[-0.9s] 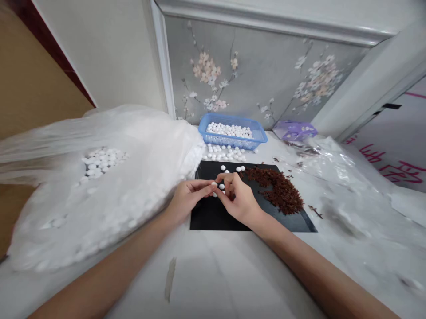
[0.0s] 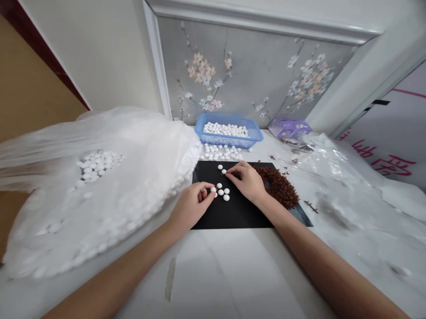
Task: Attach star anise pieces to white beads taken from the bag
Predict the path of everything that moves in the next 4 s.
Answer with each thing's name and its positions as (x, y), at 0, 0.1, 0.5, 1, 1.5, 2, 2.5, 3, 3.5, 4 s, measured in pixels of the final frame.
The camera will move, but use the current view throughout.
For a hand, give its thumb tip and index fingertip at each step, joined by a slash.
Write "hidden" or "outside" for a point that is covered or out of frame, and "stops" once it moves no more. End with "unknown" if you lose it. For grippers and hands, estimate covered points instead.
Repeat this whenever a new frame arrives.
white bead: (224, 172) (226, 172) (227, 172) (215, 179) (211, 184) (211, 182) (214, 184) (215, 183) (210, 179) (214, 183)
left hand: (215, 193)/(216, 192) (215, 193)/(215, 192) (214, 191)/(215, 188) (212, 189)/(210, 172) (212, 187)/(212, 183) (214, 188)/(213, 182) (211, 190)/(214, 183) (212, 190)/(217, 182) (210, 184)/(210, 182) (214, 187)/(214, 185)
right hand: (229, 175)/(228, 175) (231, 172)/(230, 175) (229, 175)/(228, 176) (217, 180)/(219, 182) (218, 179)/(217, 184) (217, 182)/(219, 183) (218, 183)/(221, 184) (219, 182)/(223, 181) (214, 190)/(213, 177) (216, 190)/(217, 184)

